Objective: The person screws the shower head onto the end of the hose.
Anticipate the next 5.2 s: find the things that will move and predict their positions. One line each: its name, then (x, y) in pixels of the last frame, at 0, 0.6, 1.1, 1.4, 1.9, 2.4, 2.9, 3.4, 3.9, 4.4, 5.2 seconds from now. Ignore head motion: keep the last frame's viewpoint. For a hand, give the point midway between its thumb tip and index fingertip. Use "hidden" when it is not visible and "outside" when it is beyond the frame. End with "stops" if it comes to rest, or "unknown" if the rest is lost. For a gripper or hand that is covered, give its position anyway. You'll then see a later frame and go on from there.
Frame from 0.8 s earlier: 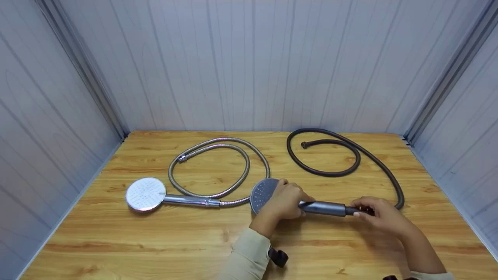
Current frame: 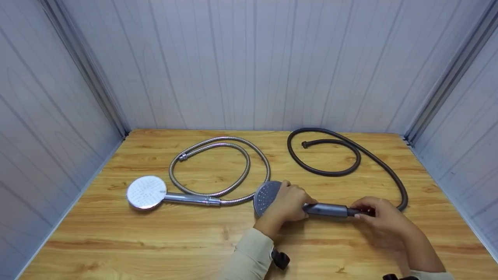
dark gray shower head: (299, 206) (306, 204) (310, 202) (311, 200) (312, 195) (313, 191) (313, 187) (311, 181) stops
left hand: (310, 207) (316, 206) (320, 204) (321, 202) (322, 197) (322, 193) (320, 187) (316, 185) (319, 179) (319, 178) (315, 184)
right hand: (349, 210) (355, 209) (359, 207) (360, 205) (361, 200) (361, 196) (358, 190) (356, 185) (357, 184) (356, 187) (351, 185)

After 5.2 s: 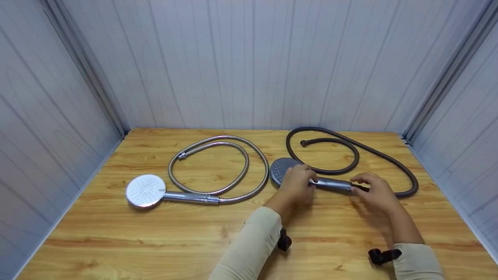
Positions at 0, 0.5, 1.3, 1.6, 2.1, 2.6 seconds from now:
left hand: (313, 182) (309, 180) (296, 183) (288, 184) (273, 184) (263, 185)

